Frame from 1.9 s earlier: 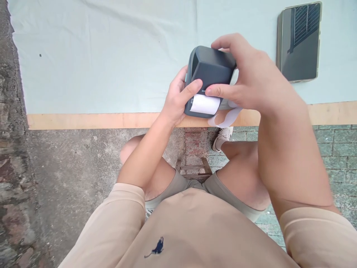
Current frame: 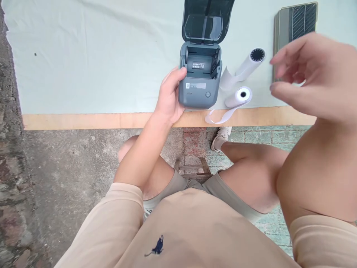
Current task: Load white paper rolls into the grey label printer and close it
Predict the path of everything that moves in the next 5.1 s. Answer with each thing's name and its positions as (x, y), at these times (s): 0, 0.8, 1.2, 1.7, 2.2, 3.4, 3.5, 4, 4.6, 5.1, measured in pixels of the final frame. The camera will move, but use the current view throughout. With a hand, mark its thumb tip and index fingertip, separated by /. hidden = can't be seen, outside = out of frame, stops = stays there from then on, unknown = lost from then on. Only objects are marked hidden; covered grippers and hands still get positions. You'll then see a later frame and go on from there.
grey label printer: (200, 73) (198, 76) (197, 79) (199, 79) (201, 79) (207, 80) (207, 80) (205, 78) (207, 80) (201, 78)
white paper roll with narrow black core: (238, 98) (214, 73) (213, 65) (209, 68) (209, 73) (204, 103) (204, 104) (202, 101) (212, 75) (239, 47)
left hand: (184, 66)/(194, 69) (193, 72)/(197, 70) (192, 71)/(198, 72) (192, 70)/(198, 71) (193, 75)/(198, 70) (195, 75)/(200, 67) (197, 76)/(200, 69) (186, 69)/(196, 71) (194, 76)/(202, 67) (187, 73)/(195, 73)
right hand: (267, 92)/(260, 67) (210, 89)/(213, 68) (208, 75)/(202, 61) (213, 77)/(205, 67) (210, 78)/(207, 67) (213, 81)/(213, 57) (211, 81)/(212, 58) (214, 85)/(210, 56) (218, 79)/(214, 70) (247, 69)/(235, 61)

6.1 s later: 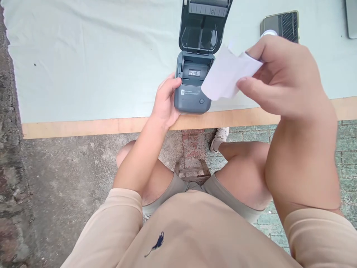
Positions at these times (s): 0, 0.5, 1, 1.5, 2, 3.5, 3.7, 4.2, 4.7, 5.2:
grey label printer: (195, 79) (196, 83) (197, 81) (198, 82) (198, 85) (196, 83) (192, 79) (195, 78) (195, 80) (196, 82)
white paper roll with wide black ribbed core: (243, 71) (206, 69) (200, 78) (199, 102) (196, 106) (213, 75) (236, 69) (237, 87) stops
white paper roll with narrow black core: (268, 36) (268, 36) (268, 36) (268, 36) (268, 36) (268, 36) (268, 36) (268, 36) (256, 85) (201, 78)
left hand: (179, 74)/(190, 75) (184, 84)/(191, 71) (189, 84)/(191, 73) (181, 75)/(192, 72) (189, 81)/(193, 72) (182, 76)/(189, 72) (173, 72)/(184, 78) (179, 72)/(189, 71) (179, 74)/(186, 69) (183, 78)/(187, 70)
right hand: (238, 84)/(244, 76) (210, 81)/(209, 65) (199, 101)/(205, 95) (215, 63)/(211, 44) (203, 90)/(195, 63) (218, 88)/(207, 78) (231, 89)/(228, 73) (268, 63)/(281, 24) (229, 92)/(222, 63) (201, 81)/(198, 63)

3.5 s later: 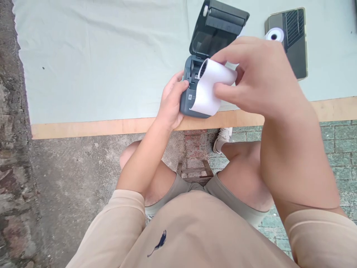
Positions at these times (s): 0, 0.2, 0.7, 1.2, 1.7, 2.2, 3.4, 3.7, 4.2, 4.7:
white paper roll with wide black ribbed core: (218, 74) (241, 69) (242, 87) stops
white paper roll with narrow black core: (272, 37) (272, 37) (272, 37) (263, 85) (205, 78) (206, 80) (200, 108) (204, 80) (211, 85) hidden
left hand: (187, 76)/(193, 72) (177, 73)/(188, 78) (183, 72)/(193, 71) (183, 75)/(190, 69) (187, 78)/(192, 70) (192, 87)/(194, 69) (184, 79)/(193, 71) (181, 74)/(193, 70) (197, 88)/(200, 73) (188, 78)/(195, 79)
right hand: (222, 88)/(211, 78) (236, 88)/(233, 72) (274, 62)/(288, 22) (236, 91)/(228, 63) (205, 81)/(202, 63) (234, 44)/(239, 7) (211, 104)/(203, 60) (240, 43)/(233, 56) (211, 90)/(205, 80) unknown

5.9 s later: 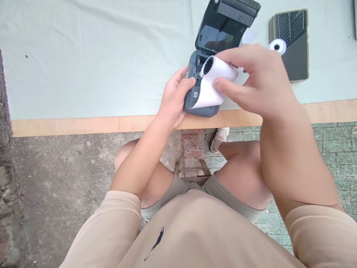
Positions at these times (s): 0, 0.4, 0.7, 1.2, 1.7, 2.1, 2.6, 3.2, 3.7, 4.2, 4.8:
white paper roll with wide black ribbed core: (219, 71) (210, 71) (207, 76) (211, 77) (205, 105) (206, 103) (210, 72) (239, 64) (246, 90) stops
white paper roll with narrow black core: (275, 49) (275, 49) (275, 49) (275, 49) (275, 49) (275, 49) (275, 49) (275, 49) (275, 49) (266, 83) (211, 75)
left hand: (194, 75)/(199, 70) (191, 77)/(196, 68) (199, 81)/(197, 66) (187, 73)/(201, 67) (203, 82)/(200, 68) (188, 68)/(196, 67) (190, 69)/(198, 64) (190, 80)/(183, 64) (191, 78)/(186, 63) (194, 78)/(188, 64) (196, 83)/(190, 67)
right hand: (216, 85)/(212, 73) (210, 81)/(207, 59) (208, 89)/(214, 85) (260, 36)/outside (209, 93)/(212, 55) (218, 92)/(221, 49) (242, 50)/(239, 64) (236, 84)/(233, 69) (263, 72)/(278, 44) (255, 94)/(239, 85) (213, 80)/(208, 66)

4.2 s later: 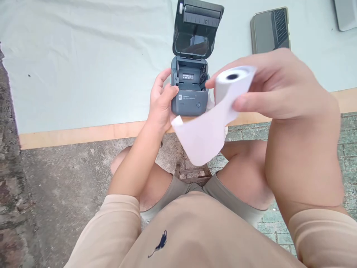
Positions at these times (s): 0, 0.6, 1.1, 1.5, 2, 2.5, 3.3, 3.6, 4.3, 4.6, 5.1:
white paper roll with narrow black core: (231, 89) (193, 81) (194, 84) (191, 113) (193, 111) (195, 82) (211, 68) (224, 64) (248, 57) (244, 63) (241, 54)
left hand: (179, 84)/(173, 71) (180, 89)/(175, 74) (181, 91)/(177, 71) (184, 92)/(177, 73) (170, 80)/(176, 72) (179, 87)/(175, 72) stops
right hand: (224, 100)/(215, 90) (195, 85)/(190, 72) (220, 35)/outside (194, 96)/(190, 66) (197, 103)/(187, 66) (204, 79)/(201, 76) (215, 89)/(203, 81) unknown

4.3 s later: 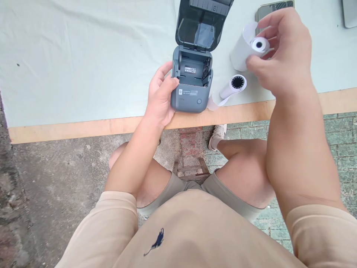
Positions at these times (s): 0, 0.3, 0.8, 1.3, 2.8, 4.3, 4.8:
white paper roll with wide black ribbed core: (233, 86) (233, 86) (231, 85) (204, 73) (189, 104) (198, 79) (245, 49)
white paper roll with narrow black core: (252, 51) (248, 56) (219, 53) stops
right hand: (250, 64)/(252, 30) (264, 82)/(258, 44) (228, 100)/(230, 82) (208, 92)/(209, 71) (194, 89)/(191, 58) (203, 83)/(198, 73) (234, 75)/(225, 52)

